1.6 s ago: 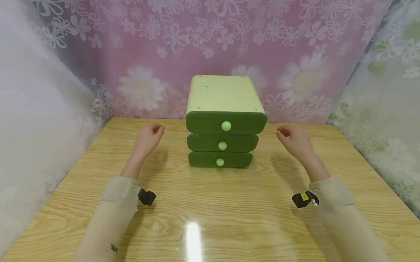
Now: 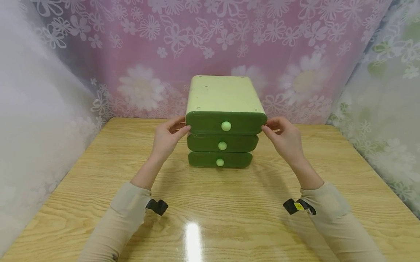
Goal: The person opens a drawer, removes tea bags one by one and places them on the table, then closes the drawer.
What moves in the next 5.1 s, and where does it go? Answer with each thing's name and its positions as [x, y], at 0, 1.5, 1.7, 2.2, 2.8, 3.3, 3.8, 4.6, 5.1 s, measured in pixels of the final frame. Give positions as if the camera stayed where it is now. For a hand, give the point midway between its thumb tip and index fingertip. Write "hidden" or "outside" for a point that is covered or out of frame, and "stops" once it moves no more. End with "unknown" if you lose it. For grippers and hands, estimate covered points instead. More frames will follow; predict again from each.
green plastic drawer with round knob: [226, 122] [226, 123] [227, 123] [227, 125] [228, 134] [229, 139] [230, 145] [231, 154] [231, 162]
left hand: [193, 122] [201, 131] [202, 132] [201, 131] [198, 132] stops
right hand: [269, 126] [227, 127] [227, 126] [227, 129] [229, 138] [230, 145] [231, 152] [232, 165] [232, 172]

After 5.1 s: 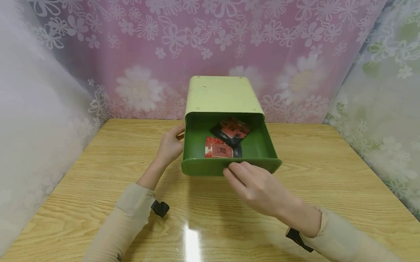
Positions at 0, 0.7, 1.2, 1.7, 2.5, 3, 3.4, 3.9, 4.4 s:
green plastic drawer with round knob: [230, 162] [229, 170] stops
red and black tea bag: [231, 132] [231, 132] [231, 132] [231, 132] [231, 132] [229, 135] [228, 137] [226, 137] [222, 143]
right hand: [231, 171] [231, 180] [230, 182] [242, 184] [245, 139] [240, 131] [239, 134] [234, 132] [236, 135]

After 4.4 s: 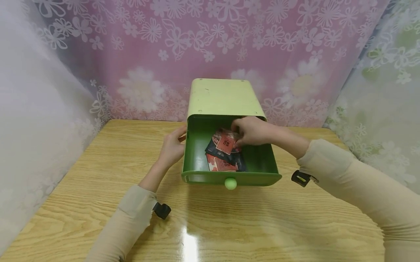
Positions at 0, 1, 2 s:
red and black tea bag: [224, 145] [245, 150] [300, 120]
right hand: [238, 138] [257, 134] [324, 114]

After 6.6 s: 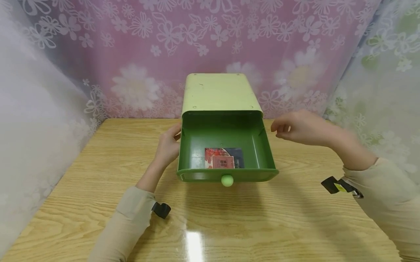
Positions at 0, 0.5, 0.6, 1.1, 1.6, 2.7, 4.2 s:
red and black tea bag: [224, 159] [224, 159] [224, 159] [224, 158] [230, 157] [268, 126] [287, 140]
right hand: [277, 134] [244, 148] [240, 152] [237, 153] [243, 148] [287, 121] [302, 139]

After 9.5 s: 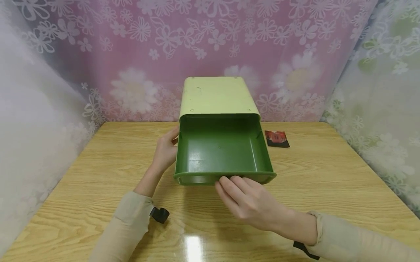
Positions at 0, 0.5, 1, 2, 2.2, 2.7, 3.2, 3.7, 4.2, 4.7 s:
green plastic drawer with round knob: [224, 174] [224, 172] [226, 162] [224, 148] [224, 145] [223, 139] [222, 131] [221, 126] [221, 123] [220, 123]
right hand: [224, 186] [224, 185] [225, 174] [225, 156] [225, 153] [224, 145] [223, 136] [221, 130] [222, 128] [220, 140]

